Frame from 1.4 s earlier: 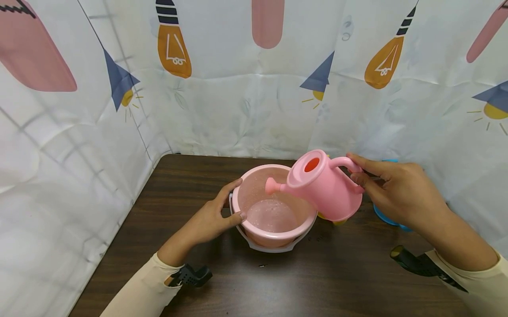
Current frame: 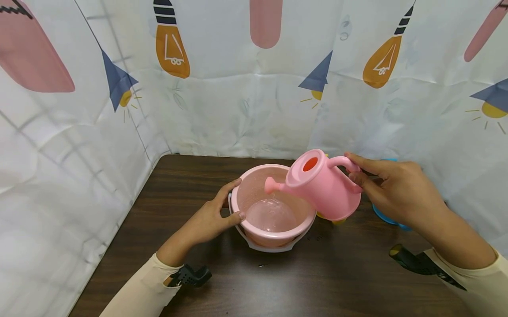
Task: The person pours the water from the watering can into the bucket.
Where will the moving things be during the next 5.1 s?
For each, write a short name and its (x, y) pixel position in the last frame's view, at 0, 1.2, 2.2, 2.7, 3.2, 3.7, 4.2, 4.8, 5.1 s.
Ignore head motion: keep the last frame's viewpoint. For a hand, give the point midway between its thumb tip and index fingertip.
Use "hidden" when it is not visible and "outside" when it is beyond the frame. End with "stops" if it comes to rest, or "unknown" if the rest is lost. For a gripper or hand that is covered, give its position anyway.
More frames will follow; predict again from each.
pink watering can: (325, 186) (325, 185) (323, 185) (322, 185) (321, 185) (319, 184) (317, 184) (315, 185) (313, 185)
right hand: (347, 168) (346, 168) (341, 167) (339, 166) (337, 165) (334, 165) (331, 163) (326, 162) (322, 161)

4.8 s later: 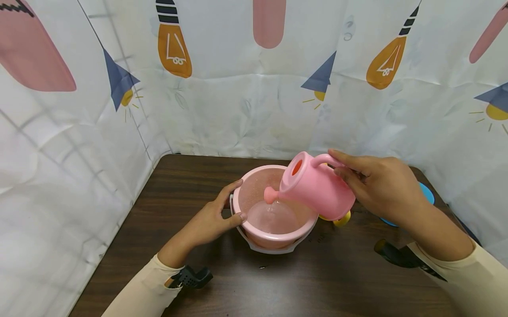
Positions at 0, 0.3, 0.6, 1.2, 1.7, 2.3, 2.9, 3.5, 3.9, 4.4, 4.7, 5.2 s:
pink watering can: (318, 187) (317, 187) (315, 187) (312, 187) (309, 188) (307, 188) (307, 188) (318, 187) (328, 187) (337, 190) (342, 194) (359, 193)
right hand: (330, 164) (326, 163) (323, 162) (313, 162) (306, 163) (300, 163) (303, 162) (328, 162) (349, 168) (367, 183) (375, 194) (394, 198)

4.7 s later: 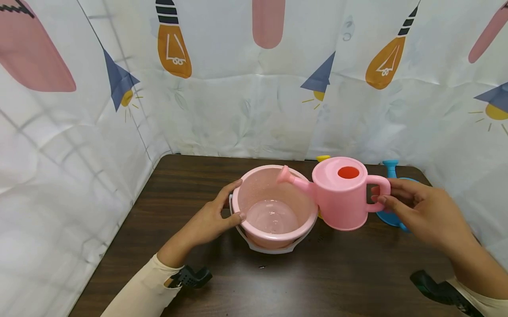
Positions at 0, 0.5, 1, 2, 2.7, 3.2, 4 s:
pink watering can: (341, 194) (358, 193) (382, 183) (381, 186) (371, 196) stops
right hand: (374, 194) (393, 198) (415, 200) (397, 206) (381, 216) (378, 219) (425, 217)

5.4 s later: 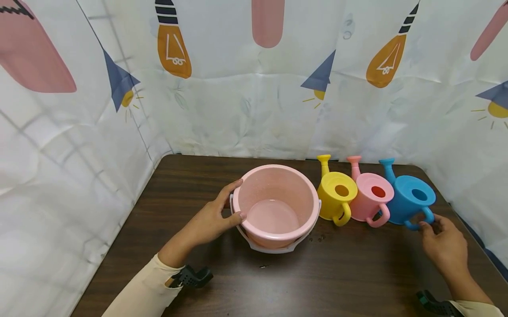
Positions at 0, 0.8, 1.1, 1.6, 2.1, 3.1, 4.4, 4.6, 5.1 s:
blue watering can: (410, 199) (423, 189) (429, 185) (433, 176) (418, 174) (379, 183) (344, 196) (342, 196) (338, 193)
right hand: (426, 221) (454, 209) (466, 203) (474, 189) (458, 187) (420, 193) (383, 198) (379, 197) (374, 188)

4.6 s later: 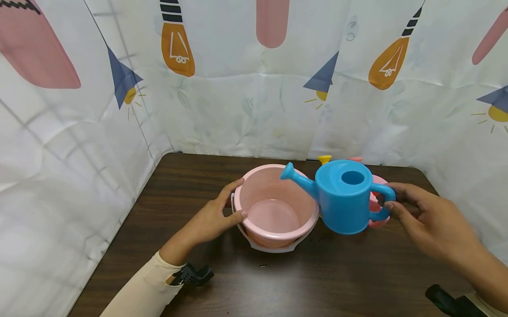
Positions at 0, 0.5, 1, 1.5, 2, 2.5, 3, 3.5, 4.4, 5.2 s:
blue watering can: (344, 196) (340, 193) (337, 189) (334, 188) stops
right hand: (381, 198) (376, 188) (367, 179) (361, 174) (354, 172) (355, 170) stops

